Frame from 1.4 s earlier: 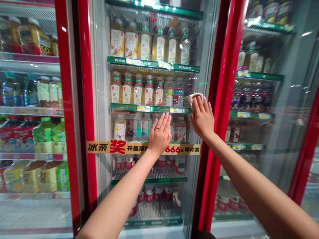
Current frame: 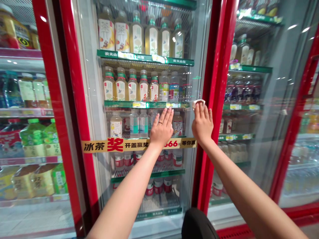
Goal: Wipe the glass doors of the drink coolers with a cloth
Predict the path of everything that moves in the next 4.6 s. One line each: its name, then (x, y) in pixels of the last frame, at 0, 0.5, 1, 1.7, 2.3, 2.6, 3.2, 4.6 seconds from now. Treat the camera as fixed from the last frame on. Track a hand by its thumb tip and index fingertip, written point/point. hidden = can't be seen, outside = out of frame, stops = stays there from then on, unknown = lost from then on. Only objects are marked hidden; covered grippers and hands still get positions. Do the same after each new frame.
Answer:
white cloth: (198, 104) (194, 103) (186, 102) (171, 107) (167, 108) (170, 106) (165, 103) (154, 110)
left hand: (170, 126)/(173, 111) (170, 126)/(173, 110) (151, 130)/(153, 117) (151, 131)/(153, 117) (151, 131)/(153, 117) (151, 131)/(153, 118) (143, 131)/(145, 118) (140, 133)/(141, 119)
right hand: (197, 117)/(199, 101) (194, 116)/(193, 100) (189, 118)/(183, 100) (177, 120)/(167, 104) (176, 122)/(163, 106) (177, 119)/(167, 102) (172, 117)/(160, 101) (163, 122)/(149, 108)

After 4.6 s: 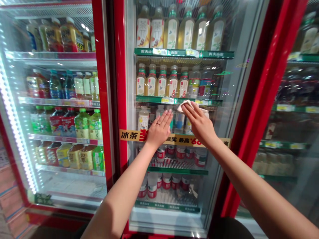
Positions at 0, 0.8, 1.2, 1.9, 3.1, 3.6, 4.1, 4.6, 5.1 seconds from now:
white cloth: (186, 106) (184, 99) (188, 101) (178, 100) (171, 104) (169, 103) (170, 100) stops
left hand: (168, 127)/(173, 114) (167, 128)/(172, 115) (159, 127)/(164, 115) (157, 129)/(162, 117) (155, 128)/(157, 116) stops
right hand: (193, 118)/(182, 103) (189, 112)/(180, 96) (192, 115)/(185, 97) (183, 113)/(173, 98) (176, 116)/(163, 102) (175, 114)/(162, 100) (177, 111)/(163, 96) stops

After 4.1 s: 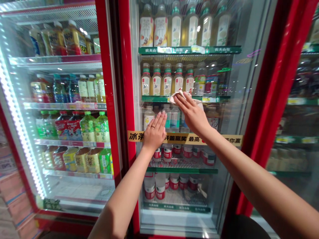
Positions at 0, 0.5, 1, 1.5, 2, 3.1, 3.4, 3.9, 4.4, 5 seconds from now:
white cloth: (179, 98) (178, 97) (177, 98) (181, 97) (177, 100) (171, 100) (167, 107) (166, 103) (161, 102) (156, 104)
left hand: (163, 128)/(166, 115) (163, 128)/(166, 115) (163, 128)/(166, 115) (160, 130)/(166, 118) (159, 131)/(164, 118) (155, 135)/(154, 121) (158, 135)/(154, 122) (155, 137)/(154, 126) (148, 131)/(147, 118) (146, 131)/(146, 118)
right hand: (186, 109)/(172, 95) (184, 109)/(171, 94) (184, 108)/(170, 94) (186, 108)/(173, 94) (186, 111)/(170, 97) (178, 112)/(163, 97) (176, 117)/(159, 104) (174, 115)/(158, 101) (168, 111)/(154, 97) (161, 114)/(148, 102)

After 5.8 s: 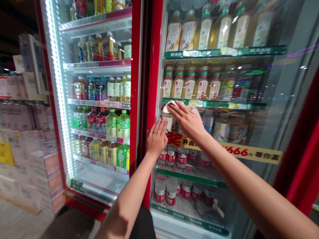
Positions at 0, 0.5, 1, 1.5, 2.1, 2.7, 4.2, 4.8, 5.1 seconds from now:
white cloth: (173, 107) (172, 105) (168, 106) (165, 106) (166, 106) (172, 105) (194, 111) (204, 109) (207, 110)
left hand: (162, 134)/(166, 120) (163, 135)/(165, 121) (159, 135)/(161, 122) (158, 135)/(160, 123) (158, 136)/(161, 123) (158, 135)/(161, 123) (158, 135)/(161, 123) (188, 136)/(195, 121) (191, 135)/(197, 121)
right hand: (177, 117)/(165, 107) (175, 114)/(163, 104) (171, 116)/(159, 106) (169, 115)/(156, 105) (171, 114)/(157, 106) (176, 114)/(164, 103) (202, 121)/(185, 109) (212, 120)/(196, 106) (214, 121)/(199, 107)

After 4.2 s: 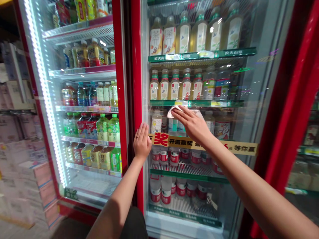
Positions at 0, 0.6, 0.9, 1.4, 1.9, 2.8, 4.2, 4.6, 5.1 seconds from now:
white cloth: (177, 112) (186, 109) (189, 110) (198, 112) (203, 114) (210, 114) (231, 110) (243, 107) (248, 108)
left hand: (146, 137)/(148, 125) (174, 135)/(178, 121) (178, 135)/(181, 121) (178, 135)/(180, 122) (178, 135)/(180, 122) (177, 135)/(179, 122) (211, 137)/(219, 123) stops
right hand: (185, 121)/(169, 110) (194, 119)/(179, 107) (196, 120)/(181, 108) (204, 121)/(191, 109) (208, 124)/(197, 110) (217, 125)/(204, 110) (238, 123)/(223, 107) (249, 123)/(238, 103) (253, 125)/(245, 104)

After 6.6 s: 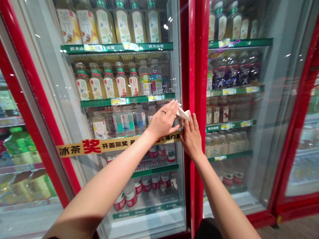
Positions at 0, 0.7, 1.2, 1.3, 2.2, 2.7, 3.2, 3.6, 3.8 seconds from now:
white cloth: (182, 113) (176, 107) (179, 102) (176, 102) (179, 102) (177, 104) (173, 102) (171, 106) (170, 102)
left hand: (179, 123)/(180, 105) (174, 113)/(180, 101) (175, 105)/(184, 95) (173, 104)/(180, 99) (176, 110)/(186, 106) (173, 111)/(183, 108) (168, 109)/(179, 106) (169, 115)/(178, 108) (169, 109)/(175, 106)
right hand: (182, 130)/(185, 115) (183, 132)/(188, 115) (181, 135)/(188, 118) (181, 135)/(188, 119) (182, 136)/(187, 121) (180, 136)/(186, 121) (176, 138)/(181, 123) (171, 140)/(174, 124) (171, 140)/(174, 124)

